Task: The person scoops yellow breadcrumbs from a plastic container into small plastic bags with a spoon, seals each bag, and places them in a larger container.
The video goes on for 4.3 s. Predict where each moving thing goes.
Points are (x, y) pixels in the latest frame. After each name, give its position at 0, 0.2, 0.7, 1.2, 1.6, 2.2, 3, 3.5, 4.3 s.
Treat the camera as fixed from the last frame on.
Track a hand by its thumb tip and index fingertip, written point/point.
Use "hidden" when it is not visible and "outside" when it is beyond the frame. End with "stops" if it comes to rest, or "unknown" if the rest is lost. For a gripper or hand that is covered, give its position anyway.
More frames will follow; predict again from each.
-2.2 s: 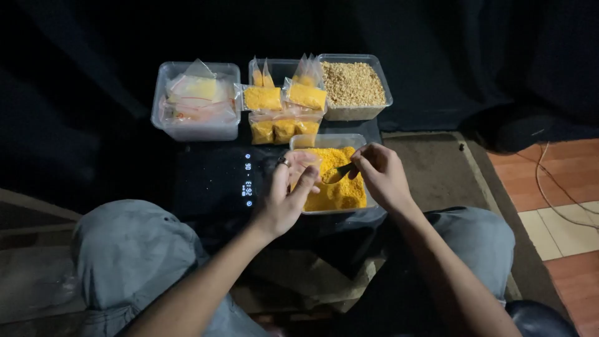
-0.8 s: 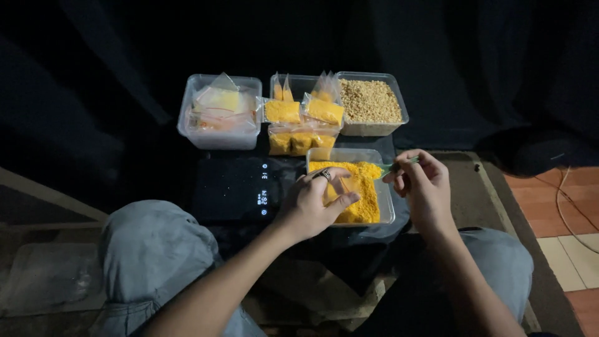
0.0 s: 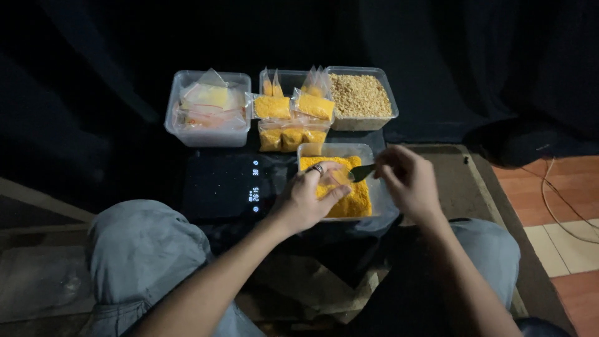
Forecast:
green plastic spoon: (362, 172) (350, 180) (344, 180) (353, 179) (359, 178) (364, 174) (344, 192) (348, 191) (342, 177)
left hand: (351, 190)/(343, 169) (349, 187)/(340, 170) (344, 182)/(336, 168) (344, 180)/(336, 167) (339, 186)/(332, 172) (345, 195)/(333, 174) (340, 183)/(331, 169) (340, 182)/(331, 169) (338, 199)/(331, 176)
right hand: (378, 167)/(372, 160) (350, 185)/(350, 180) (335, 191)/(338, 192) (366, 175)/(357, 173) (369, 174)/(363, 174) (378, 169)/(371, 164) (358, 184)/(357, 180) (359, 186)/(352, 183) (367, 168)/(354, 168)

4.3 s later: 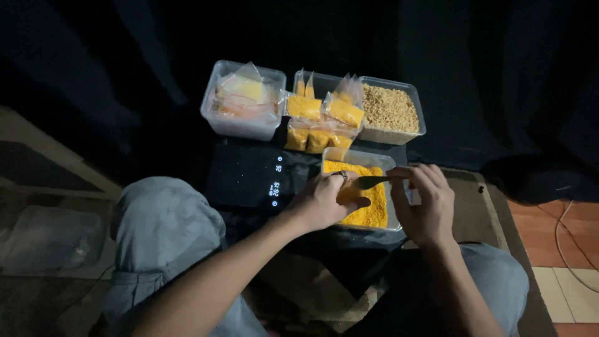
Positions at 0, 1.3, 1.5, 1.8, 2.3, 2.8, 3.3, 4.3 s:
green plastic spoon: (371, 182) (392, 189) (403, 183) (375, 185) (374, 183) (362, 201) (401, 183) (356, 206)
small zip bag of breadcrumbs: (348, 192) (352, 185) (349, 192) (351, 193) (354, 189) (353, 179) (353, 192) (351, 181)
left hand: (361, 203)/(356, 180) (361, 195)/(355, 178) (366, 200)/(360, 184) (368, 207)/(359, 189) (366, 204)/(359, 172) (366, 188)/(354, 164) (368, 201)/(359, 180) (366, 191)/(356, 161)
right hand: (396, 177)/(384, 175) (409, 186)/(396, 182) (423, 181)/(409, 175) (401, 183)/(390, 177) (393, 186)/(389, 179) (372, 194)/(367, 194) (421, 182)/(408, 178) (364, 205)/(356, 205)

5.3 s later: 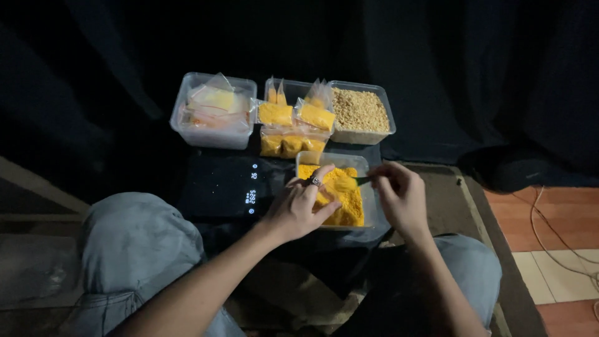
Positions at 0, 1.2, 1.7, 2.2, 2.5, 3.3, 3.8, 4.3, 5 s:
green plastic spoon: (362, 181) (346, 197) (366, 185) (337, 185) (333, 188) (351, 179) (362, 174) (345, 200) (340, 201)
small zip bag of breadcrumbs: (326, 192) (323, 179) (325, 191) (327, 194) (327, 199) (330, 199) (325, 190) (321, 185) (340, 180)
left hand: (338, 205)/(334, 165) (337, 191)/(327, 157) (337, 204)/(331, 164) (333, 205)/(332, 164) (317, 210)/(335, 163) (336, 201)/(341, 165) (338, 200)/(329, 154) (340, 190)/(322, 153) (340, 201)/(336, 162)
right hand: (379, 178)/(366, 175) (355, 192)/(348, 192) (385, 181)/(367, 178) (361, 185)/(347, 182) (346, 188)/(334, 191) (348, 188)/(340, 190) (387, 171)/(380, 168) (352, 195)/(357, 184) (329, 191)/(334, 170)

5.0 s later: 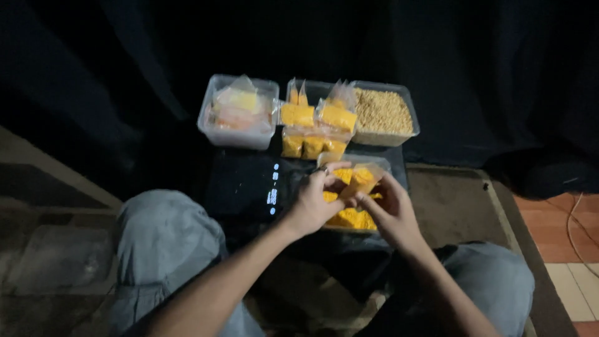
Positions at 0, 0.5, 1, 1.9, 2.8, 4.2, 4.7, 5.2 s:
small zip bag of breadcrumbs: (359, 184) (373, 185) (362, 194) (362, 189) (358, 189) (355, 192) (359, 190) (357, 187)
left hand: (360, 206)/(355, 167) (343, 198)/(354, 158) (331, 196)/(355, 183) (331, 194)/(355, 172) (351, 207)/(340, 196) stops
right hand: (349, 196)/(354, 174) (362, 185)/(366, 175) (354, 207)/(363, 191) (360, 203)/(361, 189) (372, 179)/(366, 168) (346, 197)/(350, 182) (349, 203)/(352, 179) (352, 193)/(355, 185)

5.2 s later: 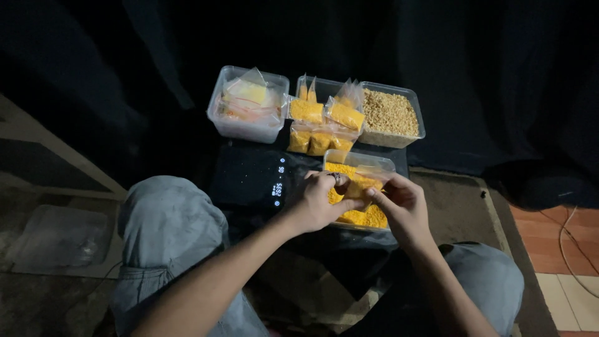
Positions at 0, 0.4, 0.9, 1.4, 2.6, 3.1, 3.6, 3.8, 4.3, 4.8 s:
small zip bag of breadcrumbs: (363, 185) (363, 190) (352, 189) (349, 199) (355, 113) (363, 112) (361, 111) (360, 118) (357, 122) (357, 122)
small zip bag, partly filled with breadcrumbs: (344, 96) (344, 96) (344, 96) (344, 96) (344, 96) (344, 96) (344, 96) (344, 96) (344, 96) (348, 84)
left hand: (360, 207)/(345, 197) (364, 205)/(353, 193) (351, 177)/(347, 177) (355, 186)/(352, 186) (364, 100)/(360, 102) (305, 84)/(305, 76) (313, 97)/(311, 89) (314, 104)/(312, 101) (301, 92)/(297, 91) (304, 98)/(300, 98)
right hand: (359, 191)/(362, 183) (366, 185)/(364, 179) (338, 208)/(348, 186) (360, 192)/(362, 178) (357, 108)/(359, 104) (373, 116)/(369, 115) (368, 116)/(367, 108) (367, 121)/(366, 118) (356, 84)/(358, 85) (353, 66)/(358, 63)

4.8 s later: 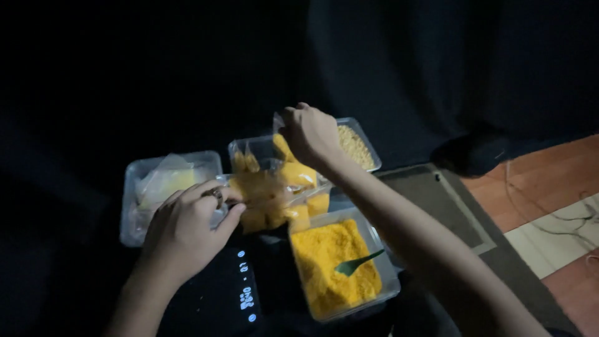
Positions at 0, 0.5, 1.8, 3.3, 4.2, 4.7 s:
green plastic spoon: (354, 265) (354, 265) (354, 265) (354, 265) (342, 256) hidden
small zip bag, partly filled with breadcrumbs: (283, 142) (306, 212) (312, 226) (317, 226) (313, 237) (322, 241)
left hand: (240, 208)/(235, 205) (300, 229)/(293, 207) (308, 233)/(300, 218) (317, 236)/(325, 236) (310, 236)/(318, 241) (328, 244)/(329, 244)
right hand: (283, 132)/(287, 125) (309, 196)/(316, 202) (334, 209)/(333, 205) (329, 236)/(328, 233) (352, 243)/(351, 238) (347, 231)/(336, 228)

